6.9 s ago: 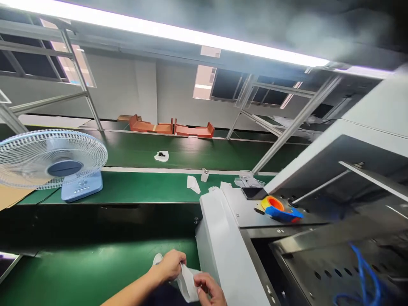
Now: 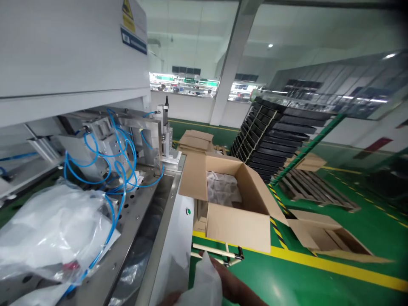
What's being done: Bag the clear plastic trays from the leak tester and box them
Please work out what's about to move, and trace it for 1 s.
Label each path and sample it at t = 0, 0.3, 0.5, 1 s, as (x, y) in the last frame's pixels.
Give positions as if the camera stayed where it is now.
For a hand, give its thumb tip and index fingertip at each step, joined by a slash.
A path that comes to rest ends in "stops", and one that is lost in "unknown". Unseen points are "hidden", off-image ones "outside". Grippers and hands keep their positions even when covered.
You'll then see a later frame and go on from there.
white foam bag: hidden (181, 278) (173, 263) (180, 277)

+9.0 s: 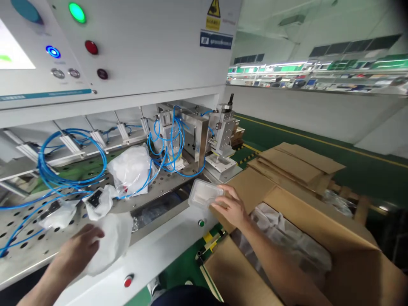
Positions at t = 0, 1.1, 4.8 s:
clear plastic tray: (205, 195) (167, 231) hidden
right hand: (214, 201)/(215, 201) (172, 239)/(173, 243) unknown

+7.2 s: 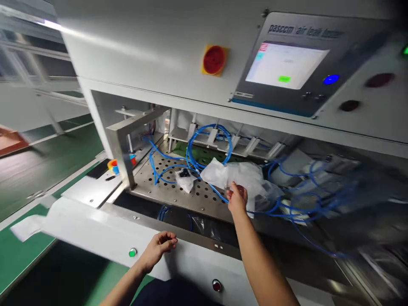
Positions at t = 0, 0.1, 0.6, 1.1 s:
clear plastic tray: (231, 177) (235, 179) (219, 227) (250, 238)
left hand: (177, 240)/(176, 239) (180, 234)/(180, 233) (204, 215)/(212, 209) (232, 229)/(236, 223)
right hand: (233, 180)/(236, 185) (238, 186)/(236, 191) (237, 232)/(219, 236) (257, 254)/(275, 243)

